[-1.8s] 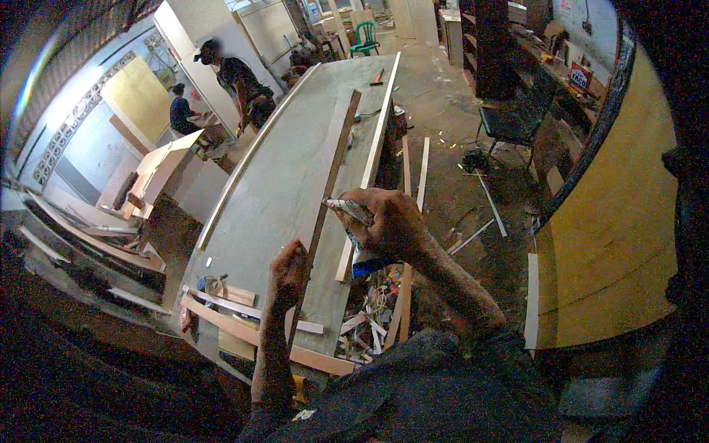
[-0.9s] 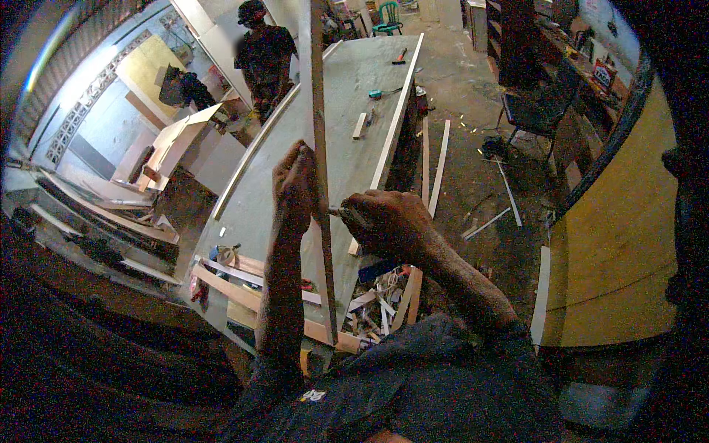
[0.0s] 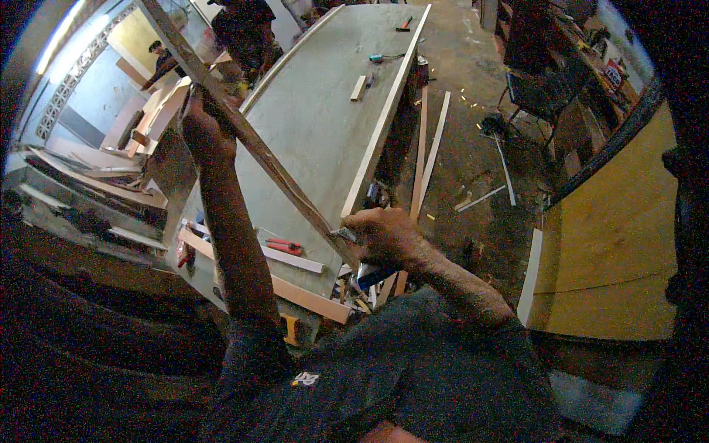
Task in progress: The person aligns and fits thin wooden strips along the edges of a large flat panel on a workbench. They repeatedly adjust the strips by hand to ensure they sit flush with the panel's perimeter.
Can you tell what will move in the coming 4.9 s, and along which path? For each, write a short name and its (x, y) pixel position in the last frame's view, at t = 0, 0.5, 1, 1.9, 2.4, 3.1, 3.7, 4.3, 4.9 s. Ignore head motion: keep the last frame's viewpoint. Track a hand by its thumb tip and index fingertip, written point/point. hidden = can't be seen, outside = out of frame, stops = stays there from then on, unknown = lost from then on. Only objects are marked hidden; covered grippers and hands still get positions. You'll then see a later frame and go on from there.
short wooden strip: (238, 124) (186, 189) (139, 365) (282, 149) (303, 170) (274, 184) stops
silver and blue glue pouch: (368, 255) (394, 277) (304, 262) (287, 276) stops
left hand: (196, 86)/(211, 78) (110, 158)/(110, 140) (62, 357)/(55, 342) (282, 150)/(287, 147) (333, 179)/(343, 177) (270, 193)/(266, 182) (298, 220)/(289, 216) (298, 221)/(290, 215) (219, 191)/(217, 191)
right hand: (354, 244)/(354, 232) (381, 269)/(385, 259) (290, 258)/(290, 247) (347, 94)/(333, 90) (380, 174)/(384, 179) (314, 188)/(323, 194) (318, 192)/(326, 198) (318, 194)/(326, 198) (329, 191)/(336, 196)

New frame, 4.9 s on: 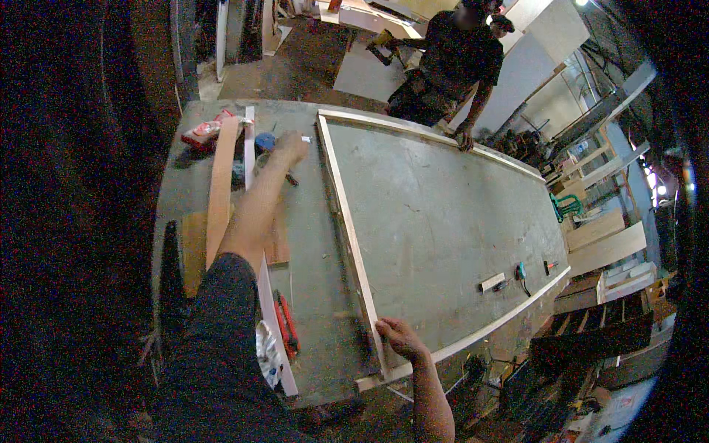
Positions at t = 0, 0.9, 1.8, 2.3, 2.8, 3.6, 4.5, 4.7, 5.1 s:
short wooden strip: (351, 238) (353, 236) (348, 242) (347, 245) (346, 246) (364, 267) (354, 261) (353, 261) (353, 267)
left hand: (303, 146)/(300, 141) (308, 119)/(304, 116) (307, 255)/(302, 248) (310, 382)/(304, 376) (308, 387)/(303, 381) (354, 346)/(375, 339) (352, 353)/(366, 344) (351, 358)/(365, 346) (364, 374)/(365, 361)
right hand: (378, 324)/(372, 328) (387, 334)/(379, 332) (370, 315)/(369, 318) (364, 304)/(367, 308) (362, 301)/(367, 304) (389, 365)/(387, 354) (393, 365)/(392, 351) (391, 365)/(392, 350) (387, 368)/(390, 350)

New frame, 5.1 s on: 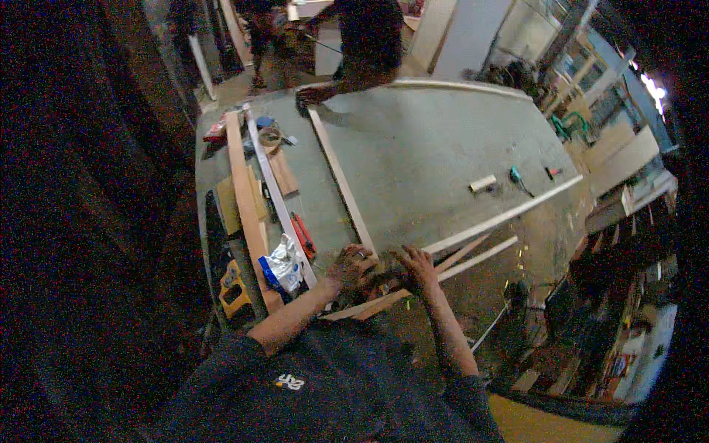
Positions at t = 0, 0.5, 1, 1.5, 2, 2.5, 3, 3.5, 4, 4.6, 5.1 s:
left hand: (374, 273)/(373, 262) (377, 269)/(376, 257) (369, 278)/(364, 269) (368, 277)/(363, 272) (367, 277)/(363, 271) (363, 280)/(361, 265) (367, 288)/(367, 269) (365, 288)/(366, 270) (365, 287)/(365, 268) (364, 288)/(365, 270) (344, 270)/(340, 261)
right hand: (398, 270)/(395, 253) (391, 270)/(383, 257) (388, 274)/(379, 259) stops

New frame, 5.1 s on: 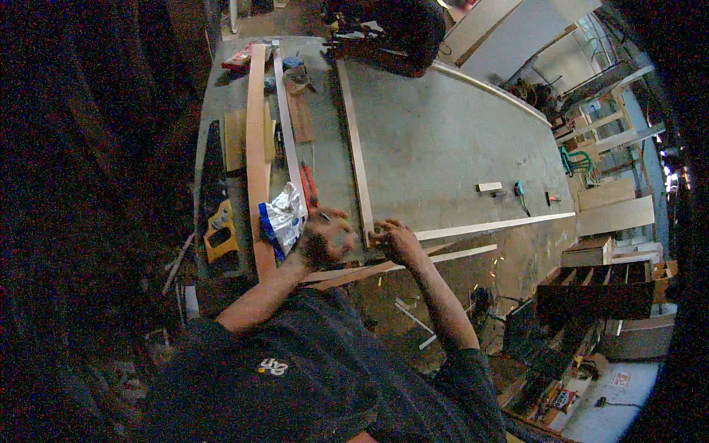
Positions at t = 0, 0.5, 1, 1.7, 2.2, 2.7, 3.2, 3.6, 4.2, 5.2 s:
left hand: (346, 235)/(345, 225) (259, 193)/(243, 182) (260, 194)/(246, 184) (254, 191)/(237, 179) (359, 237)/(369, 210) (367, 235)/(369, 222) stops
right hand: (378, 244)/(371, 232) (379, 247)/(372, 233) (379, 244)/(374, 235) (378, 241)/(372, 233) (380, 241)/(373, 230) (377, 240)/(374, 225) (403, 128)/(404, 109) (366, 156)/(366, 141) (391, 237)/(393, 227) (389, 236)/(392, 225)

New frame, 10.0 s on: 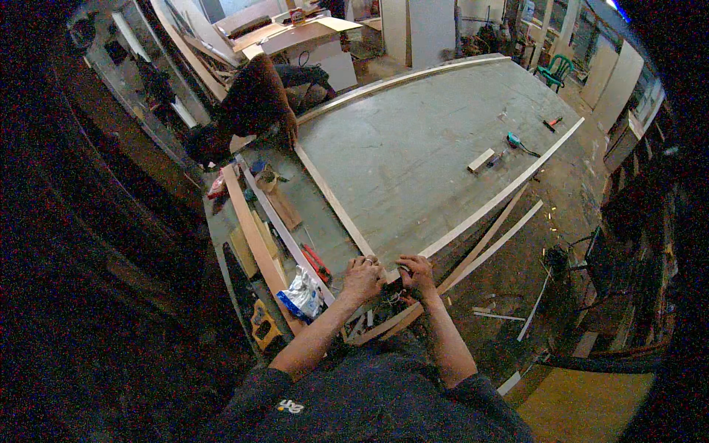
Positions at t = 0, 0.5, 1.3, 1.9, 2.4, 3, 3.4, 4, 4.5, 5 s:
left hand: (382, 282)/(378, 268) (379, 283)/(378, 268) (371, 281)/(379, 265) (374, 270)/(377, 264) (368, 275)/(374, 268) (374, 275)/(378, 266) (384, 300)/(380, 281) (384, 308)/(378, 287) stops
right hand: (401, 269)/(398, 261) (397, 275)/(396, 263) (398, 275)/(386, 270) (394, 274)/(385, 269) (390, 275)/(382, 273) (400, 277)/(393, 275) stops

